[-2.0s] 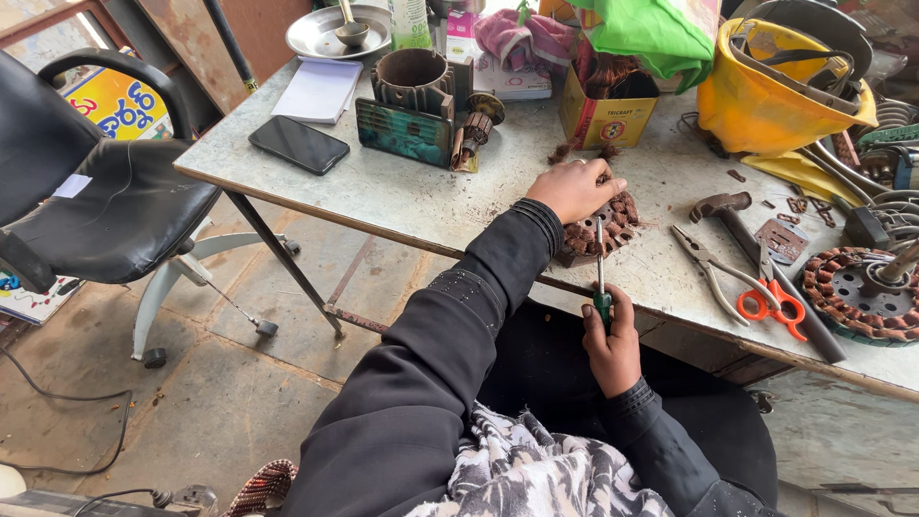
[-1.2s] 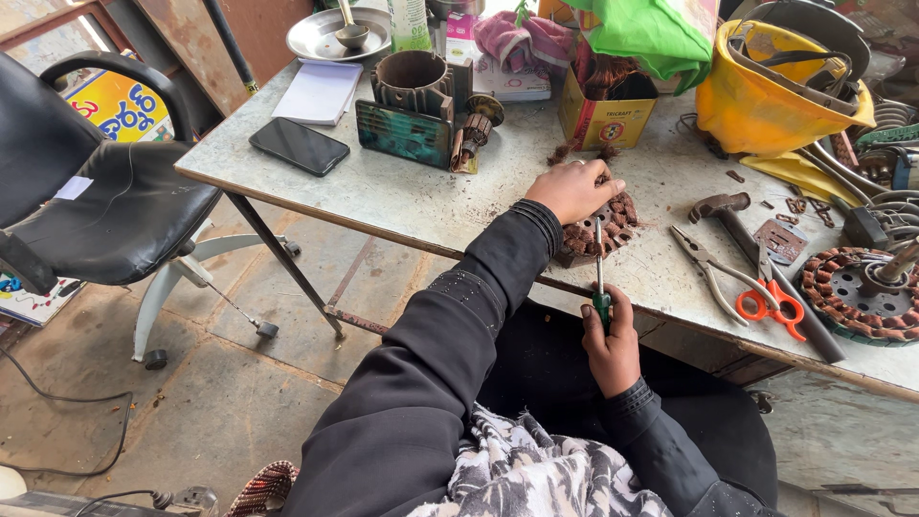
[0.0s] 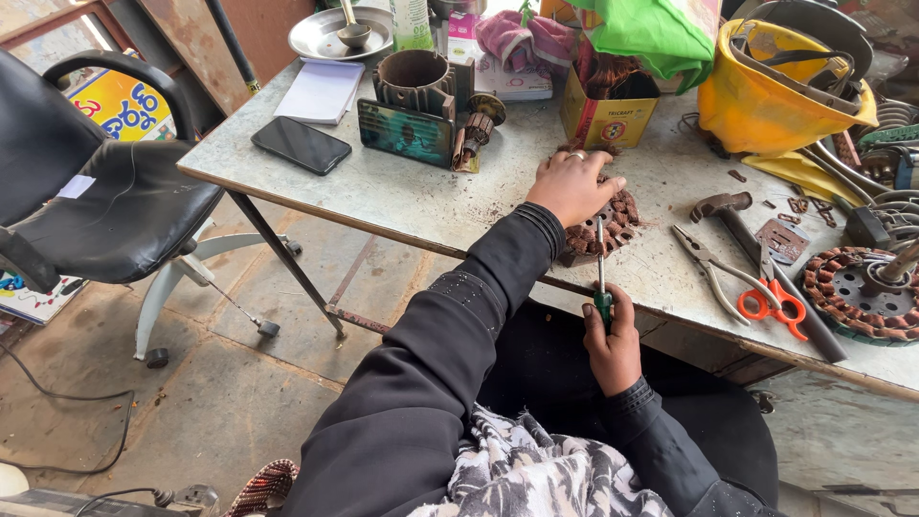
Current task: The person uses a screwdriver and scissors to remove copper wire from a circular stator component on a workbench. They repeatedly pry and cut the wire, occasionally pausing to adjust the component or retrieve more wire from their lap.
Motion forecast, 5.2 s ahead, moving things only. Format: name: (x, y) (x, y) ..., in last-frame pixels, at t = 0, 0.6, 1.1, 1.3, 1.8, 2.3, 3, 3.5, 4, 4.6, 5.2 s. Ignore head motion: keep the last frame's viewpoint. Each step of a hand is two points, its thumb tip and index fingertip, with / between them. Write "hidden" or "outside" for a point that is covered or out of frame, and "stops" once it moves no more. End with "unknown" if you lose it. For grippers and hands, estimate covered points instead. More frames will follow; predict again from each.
left hand: (622, 181)/(604, 160) (620, 178)/(598, 175) (620, 179)/(601, 177) (621, 178)/(601, 166) (620, 179)/(599, 173) (614, 181)/(595, 176) stops

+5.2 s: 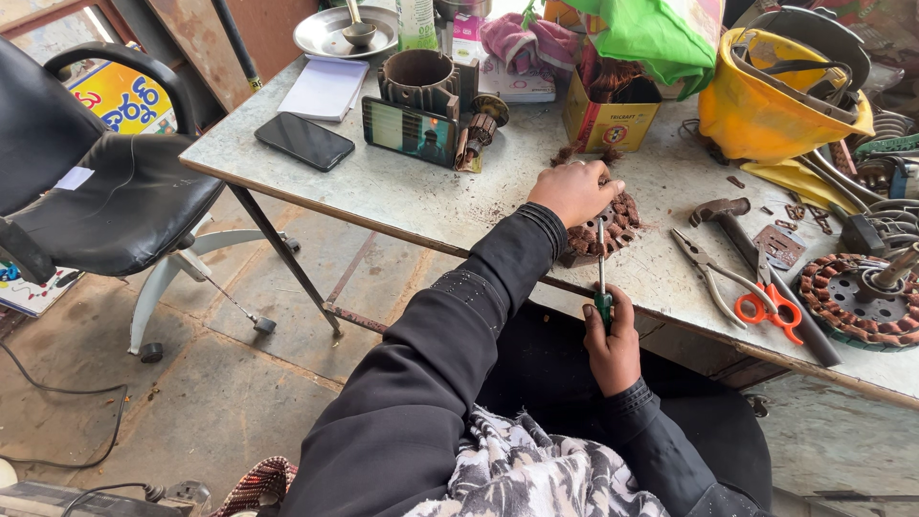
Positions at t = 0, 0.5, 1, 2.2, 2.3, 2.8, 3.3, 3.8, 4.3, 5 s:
green-handled screwdriver: (602, 289) (604, 288) (606, 289) (605, 293) (605, 293) (614, 307) (679, 321) (678, 288) (673, 268) (673, 268)
left hand: (620, 186)/(600, 181) (623, 185)/(603, 181) (625, 187)/(602, 181) (623, 189)/(602, 183) (623, 189)/(602, 185) (624, 191)/(603, 185) (621, 192)/(601, 183) (619, 182)/(599, 172) (616, 181)/(595, 172) (625, 157)/(607, 140)
right hand: (587, 310)/(601, 287) (589, 308)/(603, 287) (590, 310)/(604, 287) (589, 313)/(603, 290) (590, 314)/(604, 290) (604, 329)/(621, 300) (663, 345)/(688, 322) (673, 306)/(692, 281) (598, 328)/(593, 312) (543, 345)/(534, 320)

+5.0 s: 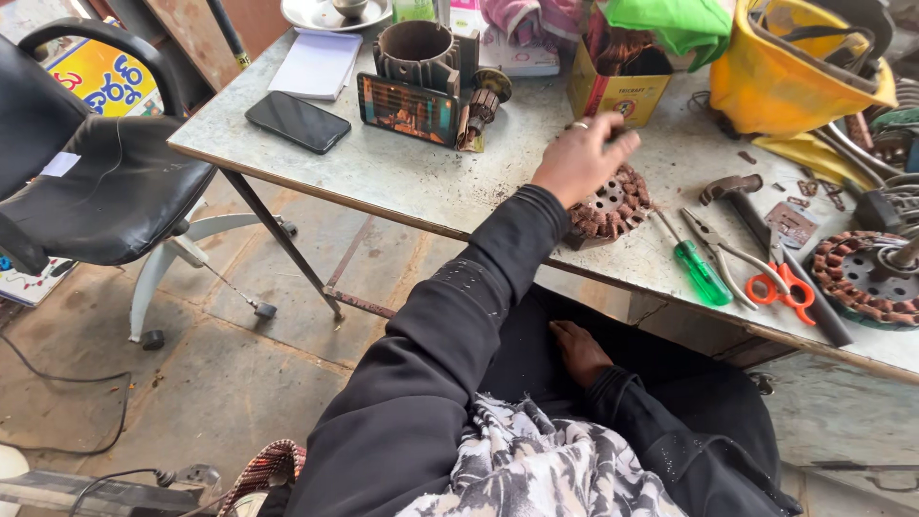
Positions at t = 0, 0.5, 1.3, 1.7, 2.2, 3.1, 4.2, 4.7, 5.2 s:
left hand: (636, 135)/(617, 118) (524, 276)/(528, 272) (539, 377)/(542, 342) (556, 371)/(563, 334) (566, 352)/(567, 353) (550, 330)/(546, 334) (563, 320)/(566, 319) (552, 380)/(550, 348) (569, 385)/(563, 358)
right hand: (550, 336)/(540, 310) (564, 342)/(559, 334) (608, 353)/(603, 336) (600, 346)/(594, 339) (582, 362)/(577, 348) (611, 336)/(613, 329) (573, 349)/(565, 339) (579, 347)/(573, 341) (640, 328)/(643, 319)

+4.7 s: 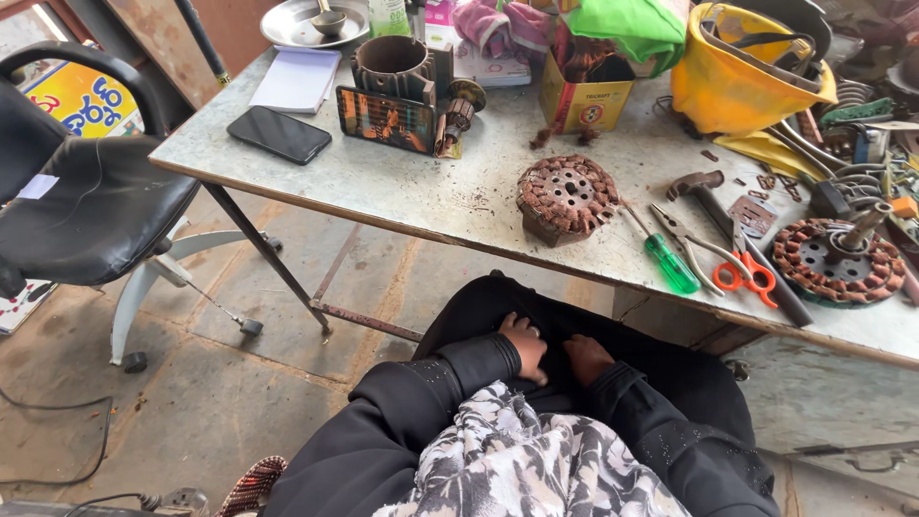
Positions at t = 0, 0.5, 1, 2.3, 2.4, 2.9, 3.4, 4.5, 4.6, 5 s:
green-handled screwdriver: (655, 244) (655, 244) (655, 244) (655, 244) (655, 244) (655, 244) (655, 244) (649, 299) (644, 299) (620, 304)
small round stator with cut copper windings: (567, 197) (567, 197) (567, 197) (567, 197) (567, 197) (567, 197) (567, 197) (574, 210) stops
left hand: (537, 382)/(534, 352) (554, 387)/(547, 360) (596, 364)/(596, 354) (593, 380)/(599, 349) (595, 377)/(600, 349) (577, 381)/(584, 358) (556, 372)/(563, 350) (612, 179)/(599, 159) (612, 185)/(600, 168) (608, 189)/(596, 180)
right hand: (561, 348)/(555, 343) (616, 326)/(618, 317) (650, 261)/(652, 239) (629, 506)/(617, 487) (624, 507)/(612, 489) (597, 489)/(588, 479) (618, 423)/(607, 400) (662, 340)/(654, 294) (656, 343)/(648, 297) (626, 343)/(624, 305)

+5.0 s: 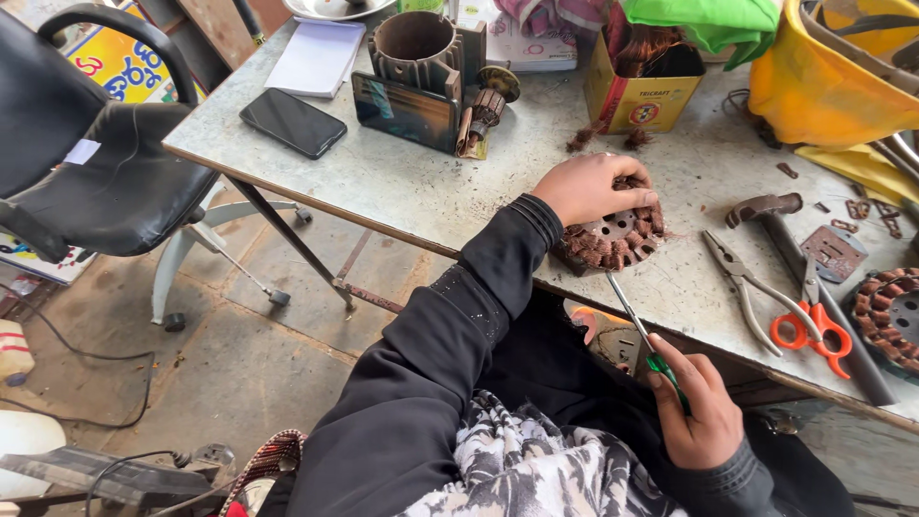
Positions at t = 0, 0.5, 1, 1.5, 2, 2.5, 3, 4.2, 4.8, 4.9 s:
green-handled screwdriver: (650, 349) (637, 344) (649, 338) (659, 335) (652, 310) (652, 316) (660, 308) (680, 311) (668, 313) (666, 311)
small round stator with cut copper windings: (610, 230) (615, 226) (626, 222) (638, 215) (637, 219) (631, 226) (628, 227) (663, 220) (652, 226) (651, 225)
left hand: (654, 202)/(642, 188) (659, 196)/(644, 181) (669, 191)/(655, 176) (684, 184)/(667, 169) (685, 186)/(668, 172) (676, 191)/(661, 177) (673, 187)/(655, 177) (710, 183)/(693, 169) (700, 186)/(680, 174) (701, 184)/(682, 158)
right hand: (655, 378)/(657, 338) (639, 371)/(647, 334) (654, 364)/(662, 324) (657, 358)/(670, 320) (653, 335)/(670, 300) (654, 340)/(663, 303) (662, 340)/(665, 291) (695, 342)/(701, 295) (675, 341)/(683, 295) (674, 342)/(681, 295)

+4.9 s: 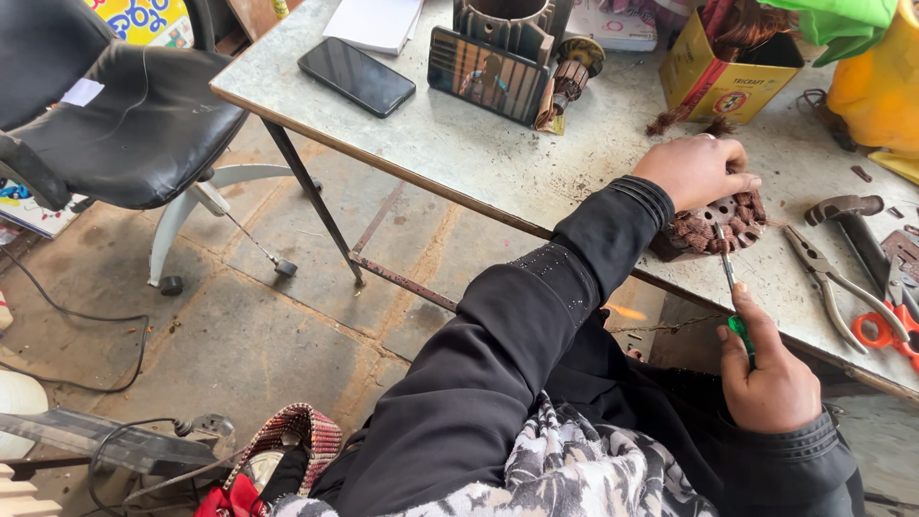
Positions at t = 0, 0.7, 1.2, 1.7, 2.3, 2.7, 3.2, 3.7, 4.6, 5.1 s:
green-handled screwdriver: (735, 303) (726, 296) (726, 297) (727, 297) (719, 296) (727, 297) (743, 298) (727, 301) (715, 297) (711, 297)
small round stator with cut copper windings: (712, 218) (694, 200) (694, 200) (694, 200) (696, 212) (700, 217) (702, 213) stops
left hand: (760, 183)/(738, 156) (623, 131)/(560, 82) (615, 134)/(555, 85) (620, 147)/(573, 90) (772, 176)/(728, 138) (767, 196)/(714, 165) (768, 196)/(709, 169) (764, 194)/(712, 166) (752, 188)/(705, 160) (750, 188)/(708, 157)
right hand: (726, 335)/(739, 289) (716, 327)/(730, 281) (717, 327)/(730, 281) (715, 325)/(730, 281) (713, 330)/(725, 281) (722, 333)/(729, 284) (726, 339)/(741, 282) (710, 331)/(730, 281) (697, 329)/(723, 281) (692, 327)/(721, 282)

